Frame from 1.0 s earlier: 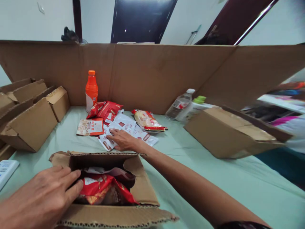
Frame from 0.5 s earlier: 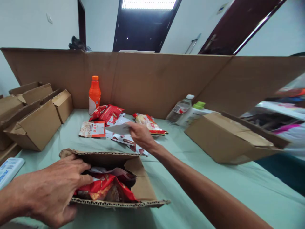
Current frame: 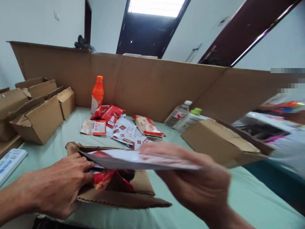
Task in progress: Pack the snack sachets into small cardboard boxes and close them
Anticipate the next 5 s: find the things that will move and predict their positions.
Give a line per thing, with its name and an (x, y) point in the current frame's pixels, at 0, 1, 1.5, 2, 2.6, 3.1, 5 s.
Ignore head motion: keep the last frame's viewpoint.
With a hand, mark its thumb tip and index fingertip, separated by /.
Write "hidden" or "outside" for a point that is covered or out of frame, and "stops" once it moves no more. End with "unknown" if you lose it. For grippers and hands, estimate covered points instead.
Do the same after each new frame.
small cardboard box: (119, 184) (113, 184) (114, 183) (115, 184) (110, 175) (110, 172) (279, 221)
white snack sachet: (138, 160) (97, 164) (97, 164) (98, 165) (96, 165) (110, 160) hidden
left hand: (80, 194)/(100, 187) (79, 201)/(95, 192) (77, 198)/(95, 193) (77, 197)/(94, 193) (62, 186)/(65, 157) unknown
right hand: (151, 158)/(143, 158) (108, 167)/(103, 172) (110, 166)/(102, 171) (110, 167)/(108, 171) (110, 166)/(105, 172) (133, 154)/(125, 142) outside/(293, 222)

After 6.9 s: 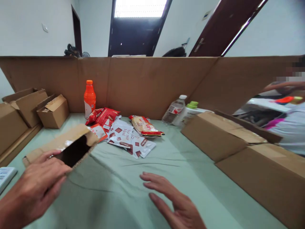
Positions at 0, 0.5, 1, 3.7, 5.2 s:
small cardboard box: (62, 149) (121, 208) (114, 191) (121, 185) (114, 193)
red and yellow rice cracker bag: (145, 126) (145, 126) (145, 126) hidden (116, 181)
right hand: (150, 196)/(141, 188) (181, 218)/(163, 214) (139, 194)/(134, 192) unknown

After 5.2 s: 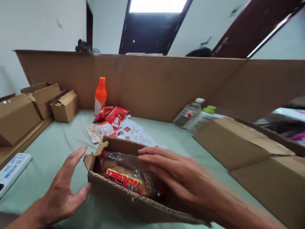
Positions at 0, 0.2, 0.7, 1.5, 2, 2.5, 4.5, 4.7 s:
small cardboard box: (131, 184) (138, 185) (134, 179) (138, 178) (128, 175) (221, 186) (209, 141) (209, 141)
small cardboard box: (65, 106) (65, 106) (65, 106) (65, 106) (65, 106) (65, 106) (70, 106) (69, 112)
left hand: (85, 178)/(85, 151) (88, 177)/(84, 149) (98, 180)/(100, 157) (100, 170)/(110, 157) (99, 169)/(110, 159) (111, 177)/(118, 164) (65, 102)/(61, 101) (55, 106)/(52, 106)
right hand: (155, 165)/(138, 164) (188, 172)/(175, 167) (171, 194)/(159, 183) (164, 207)/(151, 175) (157, 221)/(144, 176) (250, 208)/(255, 191) (139, 154)/(140, 150) (138, 154)/(138, 150)

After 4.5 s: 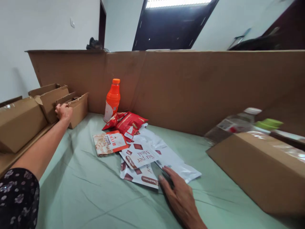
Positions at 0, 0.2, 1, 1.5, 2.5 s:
small cardboard box: (76, 110) (74, 119) hidden hidden hidden
left hand: (72, 104)/(67, 103) (59, 111)/(57, 110) outside outside outside/(98, 200)
right hand: (160, 176)/(160, 169) (158, 176)/(156, 168) outside outside outside/(187, 218)

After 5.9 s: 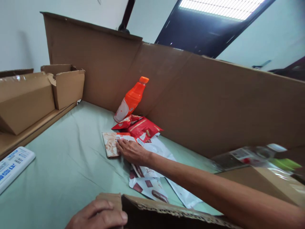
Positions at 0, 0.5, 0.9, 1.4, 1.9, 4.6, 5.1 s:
orange and white Squirrels sachet: (116, 144) (174, 132) (166, 188) outside outside outside outside
white snack sachet: (149, 188) (149, 188) (149, 188) (149, 188) (149, 188) (181, 175) (173, 190)
right hand: (123, 150)/(116, 147) (170, 130)/(154, 128) unknown

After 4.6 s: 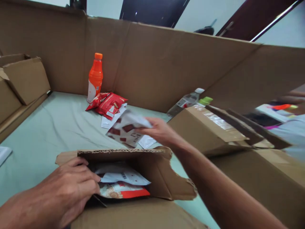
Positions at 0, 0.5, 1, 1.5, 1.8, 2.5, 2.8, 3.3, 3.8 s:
small cardboard box: (131, 190) (124, 188) (121, 189) (116, 184) (115, 185) (122, 187) (122, 181) (105, 173) (131, 180)
white snack sachet: (128, 128) (121, 139) (113, 152) (105, 166) (117, 170) (117, 170) hidden hidden hidden
left hand: (87, 189)/(103, 196) (91, 189)/(92, 204) (90, 189)/(94, 202) (70, 197)/(85, 202) (39, 187)/(46, 173) outside/(86, 194) (83, 187)/(82, 161) (76, 173)/(85, 161) unknown

